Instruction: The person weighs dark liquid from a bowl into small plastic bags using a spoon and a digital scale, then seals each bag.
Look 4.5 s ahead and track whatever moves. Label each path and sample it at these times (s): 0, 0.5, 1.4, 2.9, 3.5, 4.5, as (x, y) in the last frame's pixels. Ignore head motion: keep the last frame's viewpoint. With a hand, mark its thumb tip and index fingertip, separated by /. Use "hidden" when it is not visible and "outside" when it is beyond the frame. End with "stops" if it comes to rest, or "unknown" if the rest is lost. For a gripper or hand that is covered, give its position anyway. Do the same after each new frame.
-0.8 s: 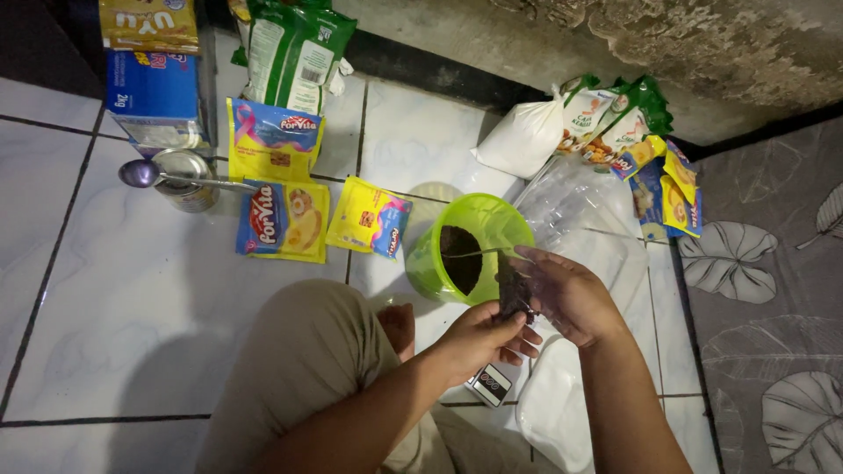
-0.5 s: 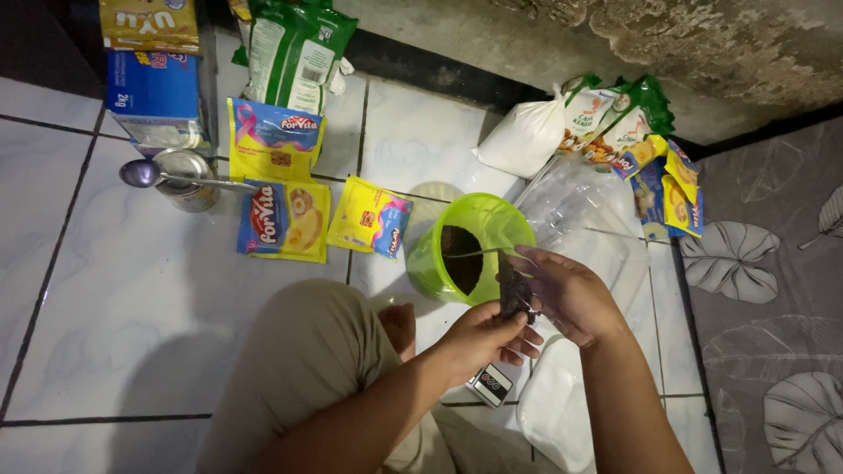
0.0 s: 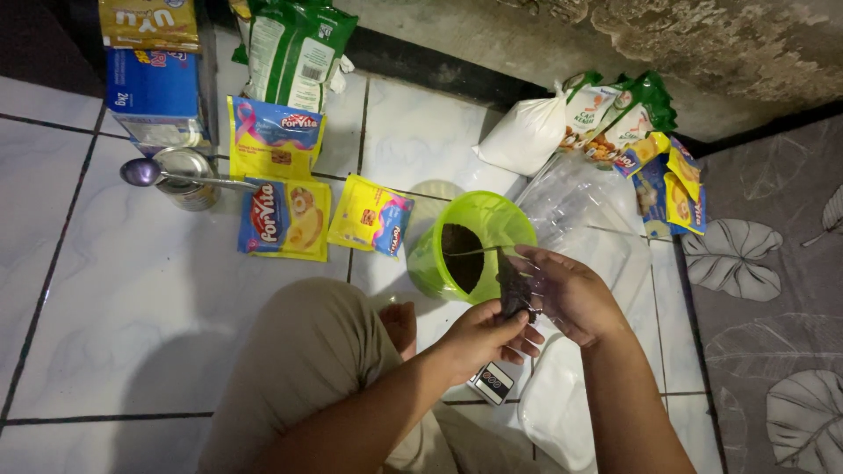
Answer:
small clear plastic bag with dark filling: (518, 286) (521, 285) (557, 336) (518, 323) stops
left hand: (529, 314)/(527, 318) (528, 318)/(527, 316) (524, 340)/(522, 318) (461, 427)/(455, 409) (464, 422)/(454, 410) (463, 429)/(454, 417)
right hand: (534, 257)/(514, 249) (551, 263)/(532, 250) (597, 336)/(586, 330) (528, 418)/(522, 412) (529, 424)/(523, 413) (548, 324)/(548, 321)

